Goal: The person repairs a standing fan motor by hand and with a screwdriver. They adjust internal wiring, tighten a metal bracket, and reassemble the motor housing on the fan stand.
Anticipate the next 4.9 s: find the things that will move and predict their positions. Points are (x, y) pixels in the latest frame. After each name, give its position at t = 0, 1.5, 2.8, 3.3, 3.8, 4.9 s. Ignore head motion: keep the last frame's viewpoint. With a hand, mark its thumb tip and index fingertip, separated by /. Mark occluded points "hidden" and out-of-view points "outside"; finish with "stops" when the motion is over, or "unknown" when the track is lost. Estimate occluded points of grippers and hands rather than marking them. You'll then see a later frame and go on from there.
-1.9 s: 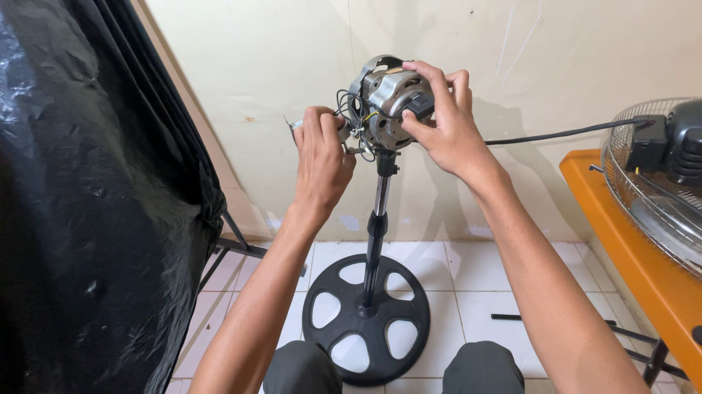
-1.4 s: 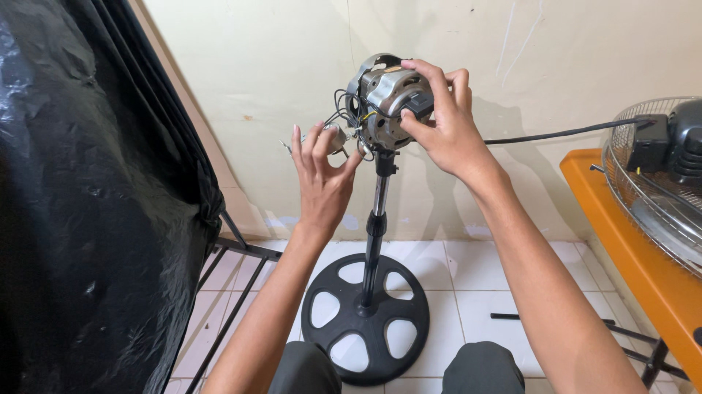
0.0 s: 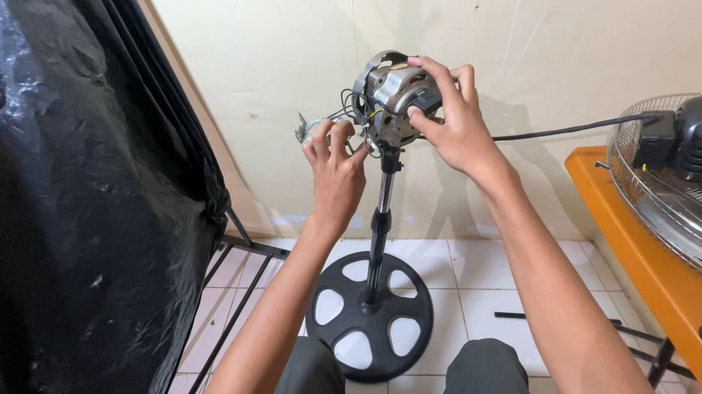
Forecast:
small round motor with metal bracket: (327, 130) (345, 143) (374, 153) (350, 130) (345, 134) (349, 127)
left hand: (355, 154)/(369, 144) (344, 172)/(338, 146) (385, 190)/(374, 164) (328, 157)/(337, 135) (348, 146)/(329, 133) (354, 142)/(338, 126)
right hand: (410, 115)/(411, 61) (413, 114)/(420, 61) (416, 114)/(423, 63) (417, 114)/(425, 59) (420, 112)/(431, 55) (414, 110)/(432, 61)

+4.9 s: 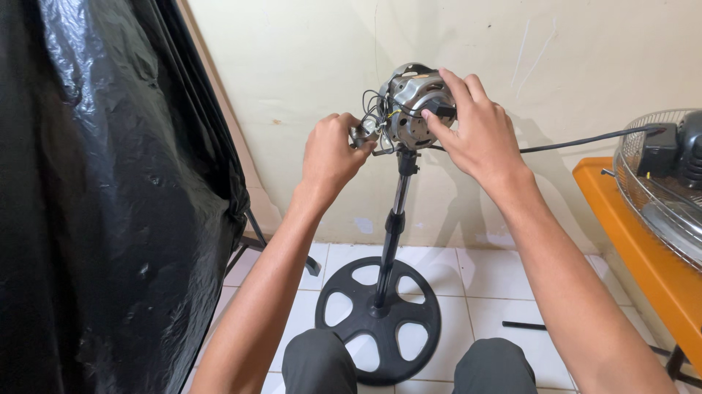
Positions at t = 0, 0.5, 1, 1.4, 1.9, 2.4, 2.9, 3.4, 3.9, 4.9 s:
small round motor with metal bracket: (366, 129) (367, 131) (373, 133) (371, 137) (365, 138) (369, 147) (406, 160) (412, 152) (415, 152) (403, 158)
black capacitor: (440, 108) (446, 100) (454, 105) (448, 111) (449, 109) (441, 108) (439, 109) (421, 108) stops
left hand: (371, 144)/(356, 129) (375, 146)/(357, 131) (376, 146)/(359, 133) (386, 149)/(360, 132) (375, 146)/(362, 130) (383, 142)/(362, 142) (403, 155)/(381, 145) (414, 153)/(383, 124) (414, 155)/(399, 128) (405, 155)/(390, 141)
right hand: (426, 115)/(444, 71) (435, 104)/(448, 73) (442, 100)/(452, 97) (441, 121)/(452, 99) (440, 114)/(449, 103) (438, 141)/(450, 99) (420, 162)/(450, 93) (425, 168)/(439, 133) (424, 168)/(424, 154) (424, 169)/(420, 166)

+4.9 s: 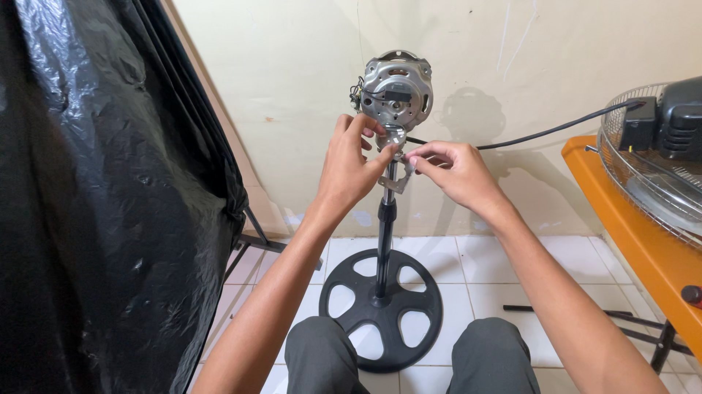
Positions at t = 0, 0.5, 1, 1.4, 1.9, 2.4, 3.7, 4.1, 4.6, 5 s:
small round motor with metal bracket: (393, 151) (391, 154) (386, 146) (371, 144) (367, 144) (365, 136) (359, 137) stops
left hand: (393, 148)/(378, 134) (392, 143)/(392, 132) (400, 152)/(382, 126) (370, 144)/(367, 129) (377, 142)/(367, 132) (366, 135)/(363, 125) (372, 135)/(336, 118) (332, 148)/(355, 132) (357, 160)/(360, 145) (384, 153)/(381, 142)
right hand: (413, 161)/(410, 158) (417, 161)/(409, 159) (425, 112)/(419, 97) (384, 94)/(375, 62) (400, 92)/(375, 70) (418, 93)/(389, 82) (408, 92)/(386, 83) stops

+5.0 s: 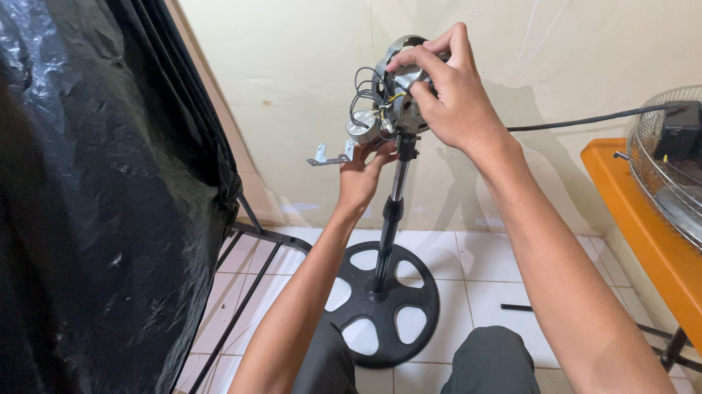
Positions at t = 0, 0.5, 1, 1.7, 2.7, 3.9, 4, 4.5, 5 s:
silver fan motor: (410, 84) (409, 85) (410, 87) (405, 89) (419, 97) stops
small round motor with metal bracket: (359, 131) (347, 110) (347, 115) (345, 115) hidden (338, 119) stops
black capacitor: hidden hidden hidden (414, 95) (442, 97) (454, 85) (454, 86) stops
left hand: (388, 146)/(385, 134) (369, 131)/(375, 125) (371, 132)/(375, 133) (364, 128)/(376, 131) (405, 47)/(418, 42) (402, 48)/(404, 51) stops
right hand: (422, 85)/(396, 70) (420, 88)/(395, 75) (415, 87)/(394, 73) (405, 118)/(406, 36) (441, 107)/(426, 76) (449, 92)/(454, 75) (449, 95)/(451, 79) (454, 97)/(460, 66) (452, 111)/(456, 81)

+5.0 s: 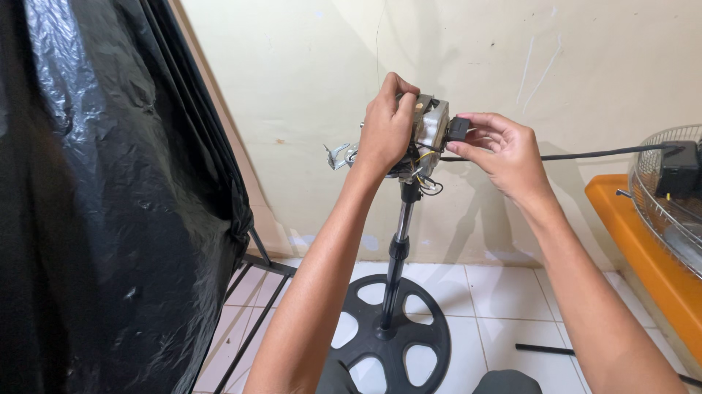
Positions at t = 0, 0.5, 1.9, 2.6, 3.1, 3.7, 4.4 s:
left hand: (408, 93)/(410, 96) (405, 97)/(405, 94) (415, 103)/(404, 106) (418, 105)/(402, 105) (407, 99)/(402, 96) (403, 103)/(398, 87) (394, 103)/(407, 94)
right hand: (453, 148)/(457, 120) (450, 116)/(457, 97) (455, 127)/(427, 99) (426, 125)/(424, 106) (431, 122)/(425, 103) (435, 115)/(419, 104) (423, 125)/(414, 101)

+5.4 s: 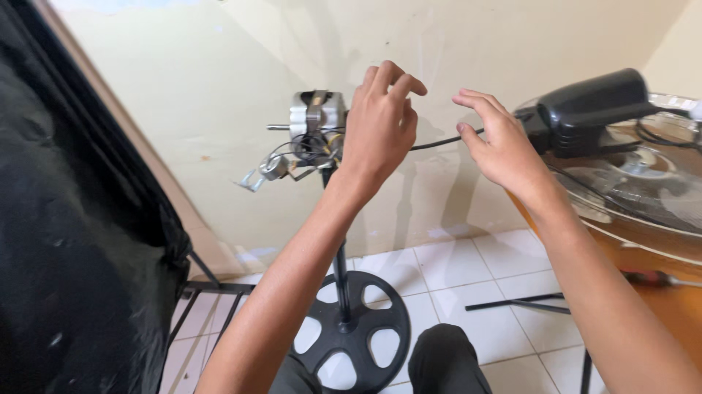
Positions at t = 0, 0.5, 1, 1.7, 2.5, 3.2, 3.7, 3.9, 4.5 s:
small round motor with metal bracket: (270, 170) (270, 170) (270, 170) (270, 170) (270, 170) (270, 170) (262, 170) (264, 174) (278, 195)
red and black screwdriver: (658, 279) (658, 279) (633, 275) (565, 237) (373, 201) (189, 172) (173, 187) (177, 185) (207, 167)
left hand: (404, 107)/(420, 93) (621, 249)/(604, 234) (587, 271)/(591, 261) (525, 228)/(527, 220) (369, 198)/(352, 161) (180, 170)/(182, 168) (170, 184)/(172, 182) (176, 182)/(174, 178) (203, 163)/(201, 159)
right hand: (460, 126)/(455, 99) (664, 224)/(657, 200) (680, 282)/outside (599, 242)/(588, 230) (419, 207)/(406, 193) (280, 147)/(259, 130) (288, 174)/(275, 157) (296, 180)/(278, 165) (299, 187)/(287, 176)

